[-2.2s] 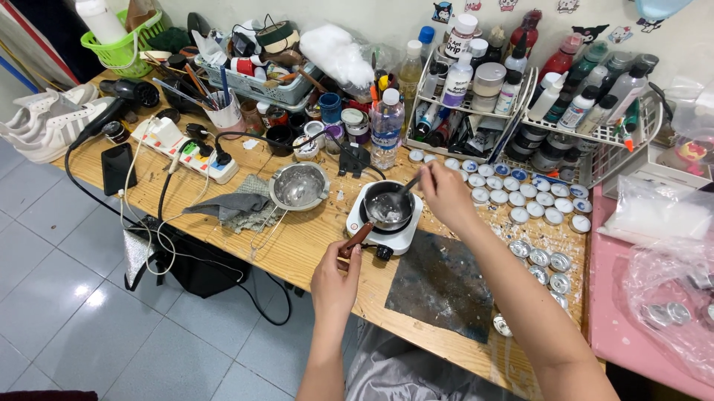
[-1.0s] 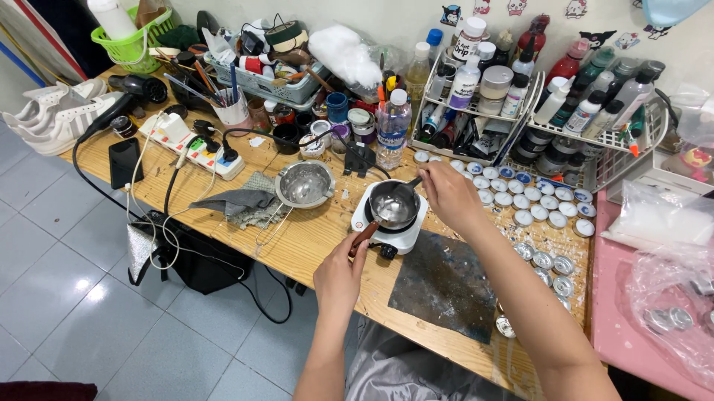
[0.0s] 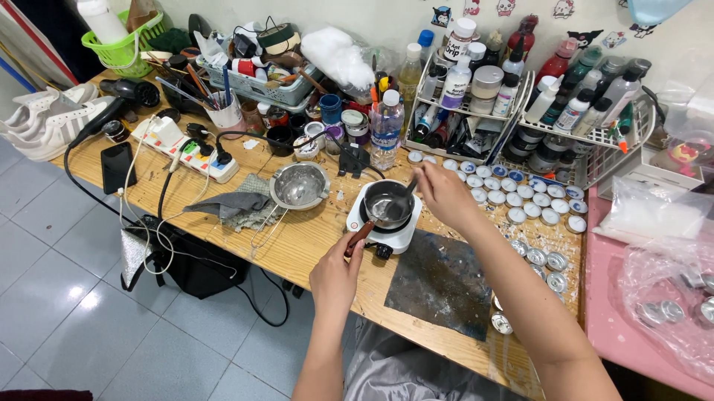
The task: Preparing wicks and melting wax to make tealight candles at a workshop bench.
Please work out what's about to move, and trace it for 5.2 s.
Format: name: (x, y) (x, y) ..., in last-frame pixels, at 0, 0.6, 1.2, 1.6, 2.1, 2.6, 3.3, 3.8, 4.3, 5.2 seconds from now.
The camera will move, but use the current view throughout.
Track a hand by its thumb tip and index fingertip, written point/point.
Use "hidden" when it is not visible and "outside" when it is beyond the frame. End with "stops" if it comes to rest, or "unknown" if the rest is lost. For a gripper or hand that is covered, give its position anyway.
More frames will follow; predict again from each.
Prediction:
right hand: (415, 172)/(416, 178) (415, 174)/(416, 179) (419, 178)/(416, 183) (425, 179)/(422, 185) (417, 179)/(415, 183) (421, 176)/(423, 183) (423, 176)/(425, 186) (420, 184)/(416, 187) (419, 181)/(419, 186) (410, 187)/(410, 184)

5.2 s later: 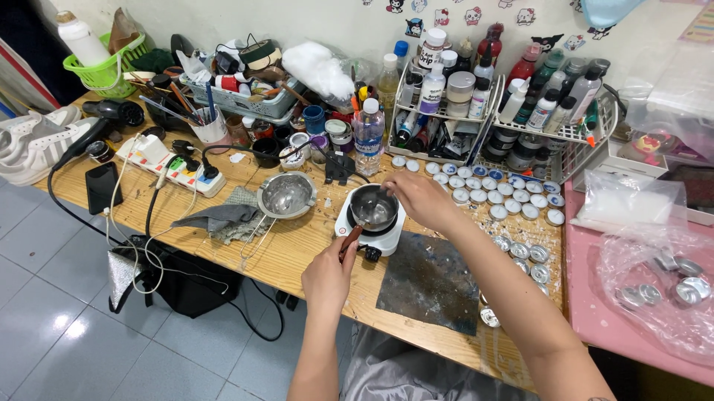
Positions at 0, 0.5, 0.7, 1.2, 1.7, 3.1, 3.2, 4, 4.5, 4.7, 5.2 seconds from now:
dark stirring spoon: (386, 193) (392, 191) (393, 191) (389, 188) (390, 192) (398, 192) (394, 189) (393, 193) (391, 194) (387, 208) (376, 194)
right hand: (390, 186)/(390, 183) (399, 175)/(401, 182) (397, 180)/(396, 183) (398, 177)/(399, 180) (394, 177)/(397, 185) (403, 175)/(404, 185) (402, 174)/(405, 184) (397, 190)/(399, 184) (396, 192)/(398, 183) (389, 203)/(395, 198) (382, 197)/(378, 189)

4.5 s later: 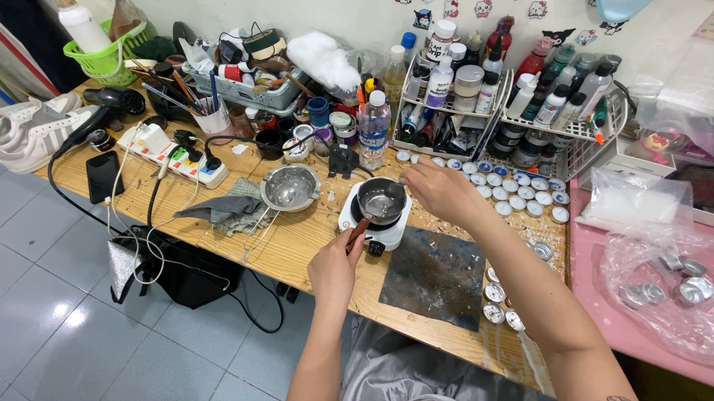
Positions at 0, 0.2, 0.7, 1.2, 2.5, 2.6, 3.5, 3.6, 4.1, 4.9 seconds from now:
dark stirring spoon: (398, 188) (393, 202) (383, 188) (391, 187) (401, 186) stops
right hand: (403, 186)/(406, 178) (396, 197)/(401, 193) (389, 191)/(385, 183) (400, 187)/(399, 181) (413, 168)/(412, 175) (407, 171)/(406, 177) (409, 176)/(409, 178) (408, 178)/(405, 180) (405, 176)/(402, 179) (406, 168)/(405, 177)

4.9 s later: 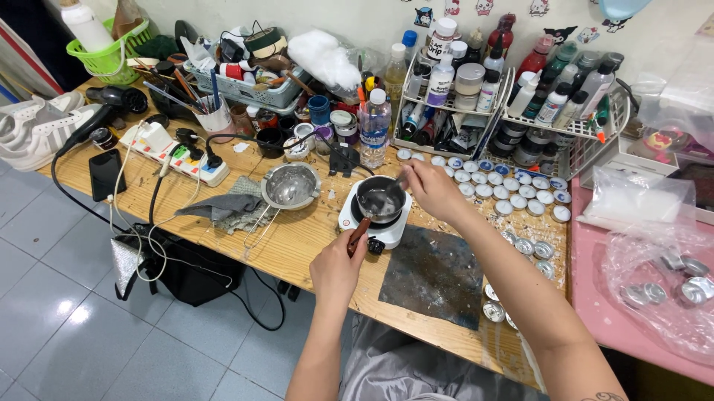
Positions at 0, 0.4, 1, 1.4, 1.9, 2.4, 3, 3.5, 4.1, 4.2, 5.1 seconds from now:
dark stirring spoon: (398, 183) (394, 181) (403, 185) (401, 184) (398, 184) (399, 183) (398, 183) (398, 182) (403, 189) (401, 185) (410, 197)
left hand: (366, 238)/(357, 236) (366, 237)/(357, 235) (367, 238)/(356, 233) (369, 254)/(352, 256) (381, 255)/(368, 251) (382, 255)/(369, 260) (379, 251)/(370, 264) (381, 252)/(372, 260) (371, 234)/(359, 238) (369, 234)/(357, 240) (373, 251)/(363, 246)
right hand: (407, 166)/(406, 176) (401, 166)/(404, 176) (408, 164)/(412, 173) (409, 164)/(413, 172) (407, 170)/(408, 175) (408, 169)/(411, 177) (408, 171)/(411, 179) (408, 170)/(411, 177) (409, 167)/(413, 174) (406, 165)/(413, 171) (419, 189)/(421, 189)

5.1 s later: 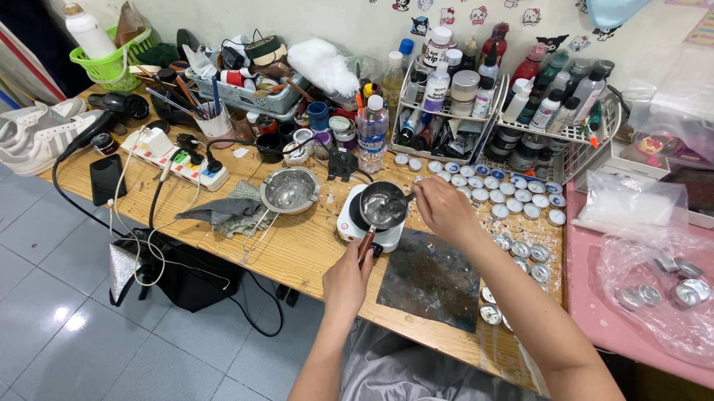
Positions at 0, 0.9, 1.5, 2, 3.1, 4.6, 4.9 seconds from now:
dark stirring spoon: (406, 199) (400, 191) (399, 185) (400, 186) (391, 184) (392, 185) (399, 186)
right hand: (415, 192)/(417, 192) (410, 181)/(409, 184) (403, 172)/(402, 181) (409, 167)/(408, 177) (402, 167)/(404, 178) stops

